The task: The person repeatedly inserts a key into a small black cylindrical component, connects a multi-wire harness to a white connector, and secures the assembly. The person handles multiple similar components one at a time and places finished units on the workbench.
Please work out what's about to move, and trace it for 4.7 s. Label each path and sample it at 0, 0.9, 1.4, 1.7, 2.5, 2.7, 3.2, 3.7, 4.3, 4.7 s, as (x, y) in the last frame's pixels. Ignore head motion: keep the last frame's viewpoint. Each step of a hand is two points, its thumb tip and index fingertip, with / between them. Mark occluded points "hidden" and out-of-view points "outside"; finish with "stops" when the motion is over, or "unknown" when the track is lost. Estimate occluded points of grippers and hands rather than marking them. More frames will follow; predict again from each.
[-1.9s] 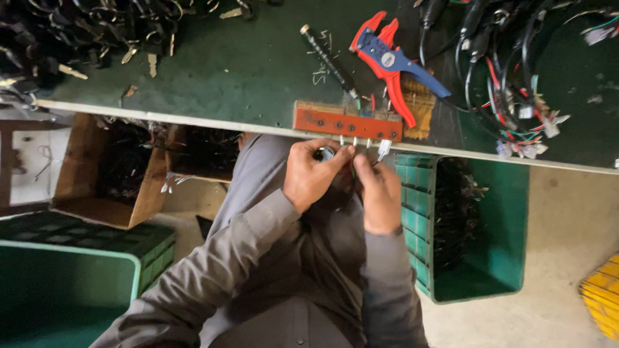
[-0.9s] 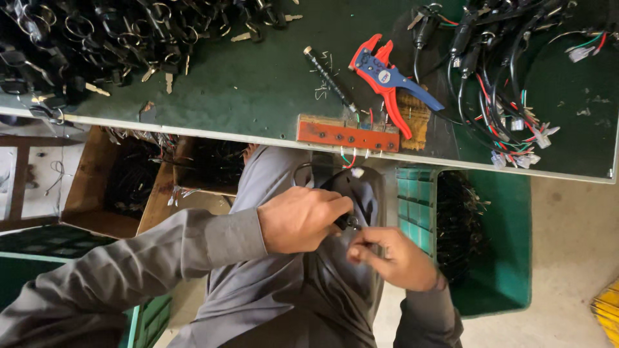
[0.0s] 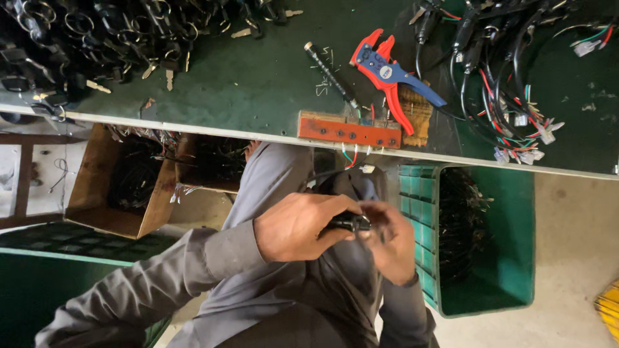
black ignition switch with wire harness: (346, 222) (347, 230) (350, 235) (351, 235) (351, 238) (356, 239) (365, 245) (363, 235) (366, 231) (362, 237)
left hand: (346, 239)/(353, 210) (345, 246)/(358, 218) (348, 252)/(363, 225) (350, 251)/(365, 224) (347, 253)/(361, 231) (342, 246)/(350, 232) (344, 251)/(371, 229) (346, 241)/(367, 227) (357, 248)/(373, 221) (358, 254)/(372, 225)
right hand: (359, 228)/(362, 204) (376, 166)/(381, 162) (391, 160)/(388, 157) (371, 159)/(366, 159) (365, 243)/(364, 238) (359, 251)/(365, 241) (371, 236)/(364, 241) (373, 235)/(373, 237) (375, 190)/(378, 177) (375, 157)/(371, 157)

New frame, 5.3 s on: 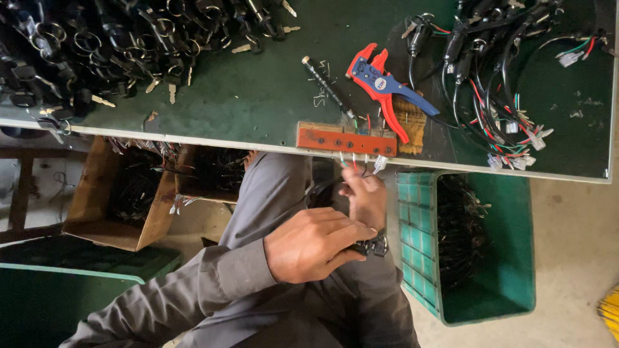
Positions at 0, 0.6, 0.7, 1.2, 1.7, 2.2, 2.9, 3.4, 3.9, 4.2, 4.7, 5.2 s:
black ignition switch with wire harness: (362, 246) (363, 248) (363, 248) (361, 249) (360, 246) (362, 246) (366, 245) (371, 250) (369, 254) (535, 194) hidden hidden
left hand: (357, 264)/(370, 233) (358, 265)/(371, 236) (360, 266)/(370, 236) (357, 267)/(367, 236) (356, 263)/(367, 234) (351, 253)/(371, 233) (350, 253)/(373, 229) (350, 256)/(375, 234) (362, 281)/(374, 245) (258, 230)/(264, 172) unknown
right hand: (352, 168)/(349, 166) (345, 162)/(349, 168) (347, 159)/(346, 169) (357, 164)/(355, 163) (377, 176)/(372, 178) (364, 252)/(362, 243) (379, 239)/(366, 252) (386, 242)/(368, 246) (379, 256)/(369, 243) (514, 214)/(511, 209) (396, 222)/(393, 215) (380, 235)/(380, 218)

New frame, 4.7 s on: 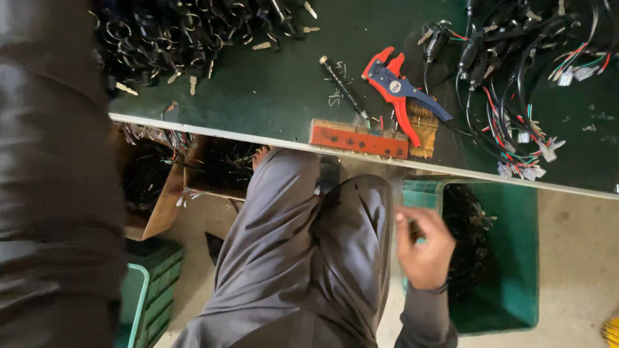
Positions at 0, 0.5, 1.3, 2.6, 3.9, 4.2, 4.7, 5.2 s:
black ignition switch with wire harness: hidden hidden (338, 205) (322, 199) (325, 173) (323, 171) (333, 176) (333, 175)
right hand: (403, 214)/(401, 207) (388, 225)/(389, 208) (372, 211)/(356, 209) (360, 212)/(355, 213) (362, 166)/(367, 173) (366, 166)/(365, 159) (378, 170)/(380, 173) (373, 175)/(377, 177)

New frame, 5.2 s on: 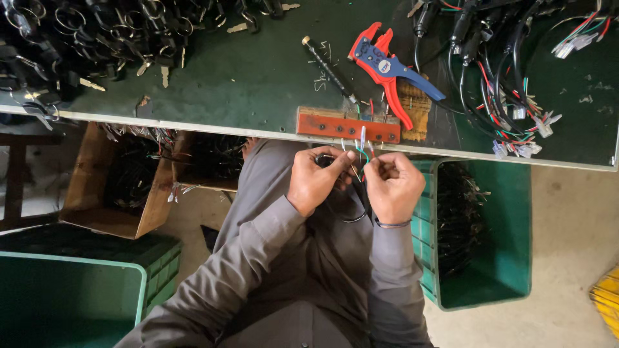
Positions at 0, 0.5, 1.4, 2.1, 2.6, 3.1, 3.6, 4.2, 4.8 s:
black ignition switch with wire harness: (329, 162) (328, 159) (329, 160) (330, 161) (332, 160) (361, 220) (365, 220) (356, 206) (367, 219)
black-headed keys on a ring: hidden hidden hidden hidden hidden (376, 218) (379, 224) (410, 229) (401, 239)
left hand: (351, 154)/(352, 163) (351, 152)/(352, 163) (352, 150)/(352, 160) (351, 152)/(349, 158) (354, 155)/(345, 153) (365, 243)/(367, 220) (352, 231)/(361, 218) (359, 220)/(375, 201) (361, 226)/(386, 207)
right hand: (371, 160)/(376, 162) (363, 144)/(373, 144) (383, 153)/(377, 154) (363, 148)/(361, 150) (358, 157)/(351, 162) (378, 211)/(370, 208) (371, 234)/(374, 223) (412, 230)/(414, 218) (406, 229)/(406, 222)

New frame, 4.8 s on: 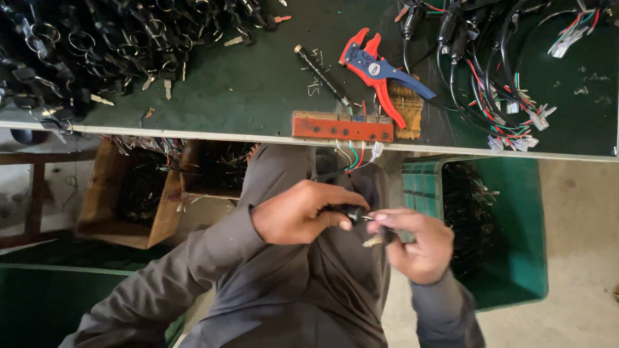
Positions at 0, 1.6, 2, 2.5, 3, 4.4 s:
black ignition switch with wire harness: hidden (249, 49) (340, 247) (294, 198) (317, 199) (311, 200)
left hand: (341, 220)/(364, 201) (315, 38)/(323, 23) (335, 269)/(341, 236) (292, 170)/(283, 161) (343, 191)/(348, 194) (338, 200)/(337, 196)
right hand: (389, 223)/(386, 214) (376, 195)/(370, 189) (477, 215)/(459, 213) (390, 198)/(374, 195) (344, 222)/(333, 217) (348, 209)/(350, 204)

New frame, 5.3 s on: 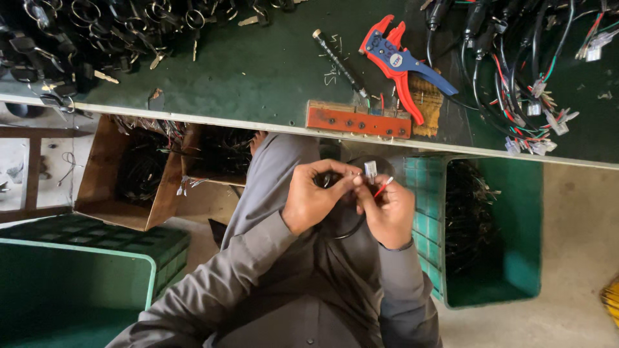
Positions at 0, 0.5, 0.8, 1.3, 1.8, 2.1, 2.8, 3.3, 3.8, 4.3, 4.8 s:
black ignition switch with wire harness: (331, 182) (328, 162) (327, 161) (328, 159) (336, 162) (339, 161) (340, 163) (339, 160) stops
left hand: (354, 179)/(357, 177) (354, 154)/(348, 151) (347, 152)/(348, 151) (347, 141)/(349, 146) (352, 146)/(356, 158) (357, 146)/(360, 159) (359, 148)/(362, 162) (356, 149)/(360, 159) (357, 147)/(359, 158) (359, 146)/(360, 162) (358, 143)/(359, 154)
right hand: (360, 185)/(361, 184) (365, 149)/(368, 158) (365, 149)/(369, 158) (373, 151)/(378, 143) (374, 150)/(380, 143) (378, 148)/(387, 144) (378, 154)/(382, 155) (376, 150)/(380, 154) (376, 149)/(380, 154) (374, 129)/(378, 126) (391, 145)/(386, 145)

